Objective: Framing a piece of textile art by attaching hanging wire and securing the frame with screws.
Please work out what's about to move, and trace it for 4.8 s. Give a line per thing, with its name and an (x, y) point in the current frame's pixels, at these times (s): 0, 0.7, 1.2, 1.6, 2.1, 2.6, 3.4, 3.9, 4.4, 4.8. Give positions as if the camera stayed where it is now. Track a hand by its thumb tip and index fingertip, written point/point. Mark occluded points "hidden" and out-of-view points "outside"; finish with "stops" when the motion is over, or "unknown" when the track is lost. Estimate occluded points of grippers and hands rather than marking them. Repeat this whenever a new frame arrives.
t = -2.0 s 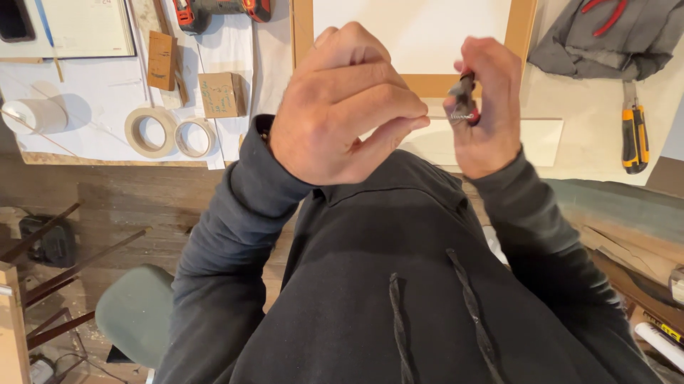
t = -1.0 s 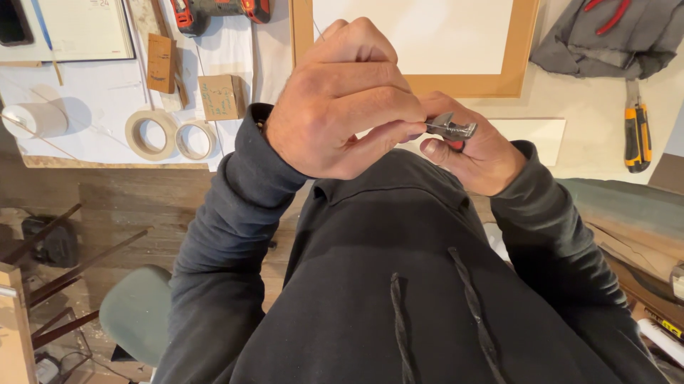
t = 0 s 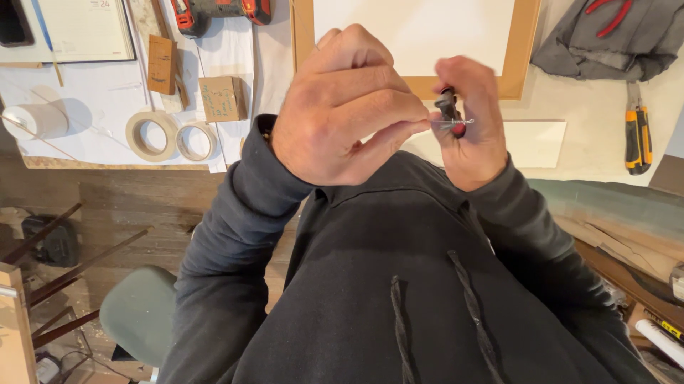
large red and black combination pliers: (450, 111) (459, 109) (457, 111) (456, 112) (457, 111) (456, 112) (460, 122) (506, 88) (538, 94) (532, 101)
thin metal hanging wire: (433, 121) (435, 120) (432, 124) (432, 125) (431, 124) (432, 124) (438, 124) (442, 114) (445, 118) (454, 110)
left hand: (423, 125)/(420, 114) (422, 122)/(419, 114) (420, 126)/(416, 119) (422, 126)/(416, 118) (418, 125)/(413, 118) (421, 125)/(415, 117) (427, 127)/(426, 118) (422, 116)/(428, 101) (418, 118)/(431, 105) (449, 117)/(452, 97)
right hand: (422, 119)/(430, 77) (458, 97)/(463, 68) (456, 95)/(457, 76) (451, 95)/(455, 79) (451, 96)/(454, 78) (450, 95)/(453, 80) (451, 106)/(460, 92) (469, 101)/(465, 95) (461, 115)/(472, 109) (466, 111)/(476, 108)

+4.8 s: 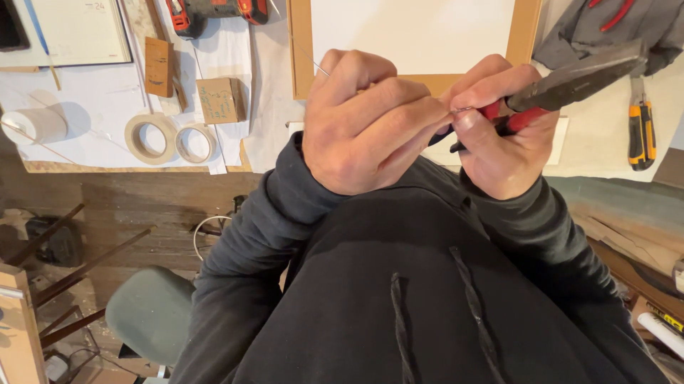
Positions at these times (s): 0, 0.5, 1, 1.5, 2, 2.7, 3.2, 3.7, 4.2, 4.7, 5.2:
large red and black combination pliers: (531, 101) (537, 117) (528, 117) (533, 93) (474, 131) (471, 107) (470, 112) (468, 112) (473, 111) (477, 110) (488, 124)
thin metal hanging wire: (450, 111) (445, 112) (438, 115) (421, 106) (266, 85) (265, 101) (264, 103) (264, 103) (265, 102) (269, 102) (308, 118)
left hand: (444, 118)/(446, 99) (443, 117)/(428, 101) (426, 116)/(415, 103) (395, 111)/(399, 95) (363, 113)/(386, 95) (367, 133)/(393, 117) (369, 134)/(394, 123) (368, 132)/(394, 124) (375, 127)/(400, 117) (381, 129)/(408, 113) (372, 113)/(392, 100)
right hand: (464, 112)/(473, 109) (461, 113)/(476, 108) (459, 116)/(475, 106) (495, 106)/(484, 98) (446, 158)/(433, 165) (477, 102)/(474, 64) (476, 96)/(472, 70) (477, 94)/(470, 75) (483, 94)/(475, 78) (482, 91)/(478, 78) (481, 128)/(497, 129)

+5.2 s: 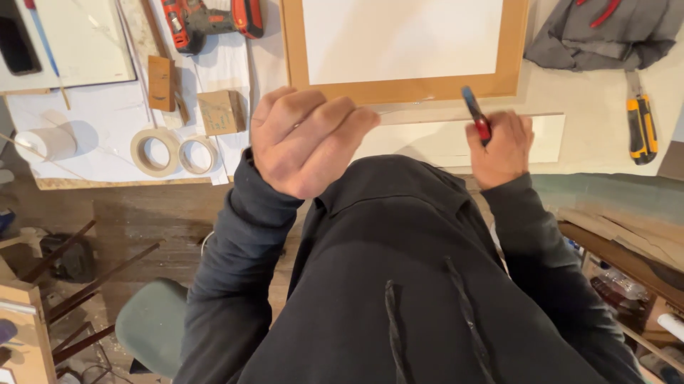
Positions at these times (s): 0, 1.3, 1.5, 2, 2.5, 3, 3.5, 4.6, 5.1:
large red and black combination pliers: (480, 123) (590, 141) stops
thin metal hanging wire: (294, 126) (458, 31) outside (376, 26) stops
small red-handled cutters: (602, 10) (602, 10) (602, 10) (598, 6) (526, 69) (459, 129) (394, 119) (353, 91) (353, 90)
left hand: (352, 119)/(367, 107) (404, 41)/(396, 46) outside (308, 25)/(302, 26) (309, 88)/(302, 90) (304, 91)/(296, 98) (304, 107)/(297, 99) (298, 106)/(301, 97) (298, 107)/(299, 97)
right hand: (473, 127)/(488, 127) (567, 35)/(561, 44) (555, 2)/(548, 15) outside unknown

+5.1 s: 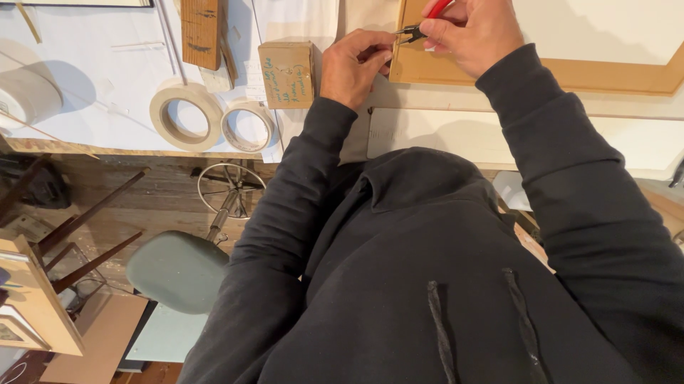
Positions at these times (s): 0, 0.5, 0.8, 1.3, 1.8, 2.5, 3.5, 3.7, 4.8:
small red-handled cutters: (427, 20) (424, 21) (417, 21) (403, 33) (390, 39) (372, 50) (610, 132) (620, 135) outside
left hand: (387, 53)/(393, 38) (388, 53)/(391, 40) (387, 52)/(383, 45) (386, 51)/(376, 38) (385, 51)/(373, 38) (387, 54)/(368, 35) (395, 66)/(389, 42) (383, 62)/(389, 34) (412, 47)/(415, 25)
right hand: (426, 24)/(431, 19) (423, 25)/(426, 23) (415, 30)/(421, 23) (400, 45)/(408, 36) (394, 45)/(402, 39) (380, 55)/(387, 48) (606, 130)/(612, 123) (617, 132)/(618, 133) outside

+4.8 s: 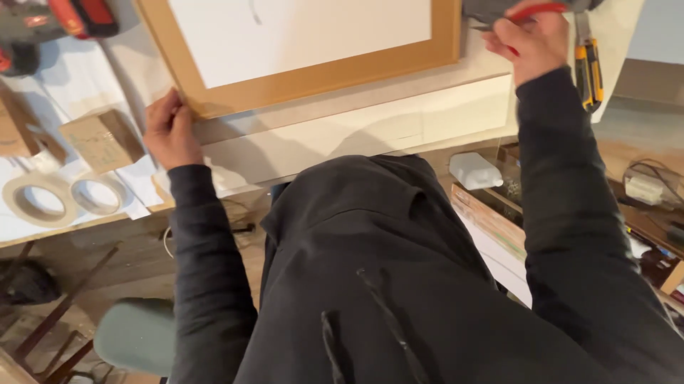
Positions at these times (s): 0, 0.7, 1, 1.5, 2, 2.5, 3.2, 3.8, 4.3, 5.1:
small red-handled cutters: (515, 18) (505, 11) (500, 7) (492, 2) (486, 4) (489, 7) (486, 8) (496, 3) outside outside
left hand: (184, 107)/(174, 90) (192, 116)/(175, 106) (206, 106)/(195, 107) (192, 121)/(170, 119) (190, 125)/(168, 124) (191, 122)/(168, 122) (236, 98)/(231, 87) (446, 70)/(441, 11) (442, 82)/(441, 25) (442, 109)/(438, 58)

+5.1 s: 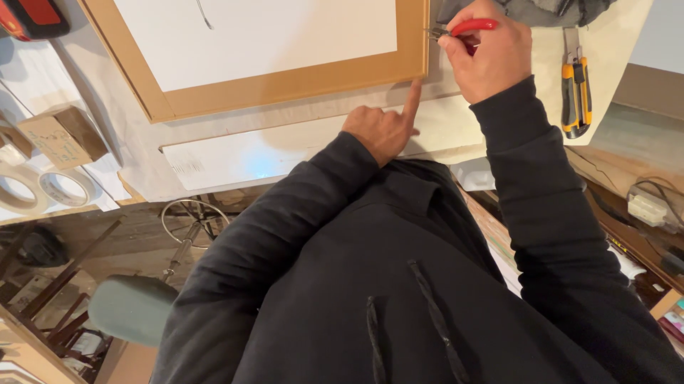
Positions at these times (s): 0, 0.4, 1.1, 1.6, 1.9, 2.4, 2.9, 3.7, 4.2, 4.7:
small red-handled cutters: (460, 30) (454, 29) (447, 27) (464, 54) (476, 62) (475, 59) (479, 58) (483, 50) (483, 51) (481, 57)
left hand: (415, 135)/(414, 83) (422, 105)/(419, 46) (418, 122)/(414, 68) (439, 103)/(428, 69) (458, 80)/(460, 101) (454, 63)/(447, 95) (452, 61)/(443, 83) (464, 49)/(455, 62) (464, 48)/(455, 62) (439, 60)/(430, 64)
right hand: (443, 40)/(458, 33) (441, 39)/(455, 32) (437, 39)/(450, 31) (451, 53)/(465, 49) (465, 50)/(475, 58) (465, 51)/(474, 40) (467, 47)/(481, 45) (470, 40)/(483, 40) (468, 43)/(482, 43) (489, 50)/(489, 46)

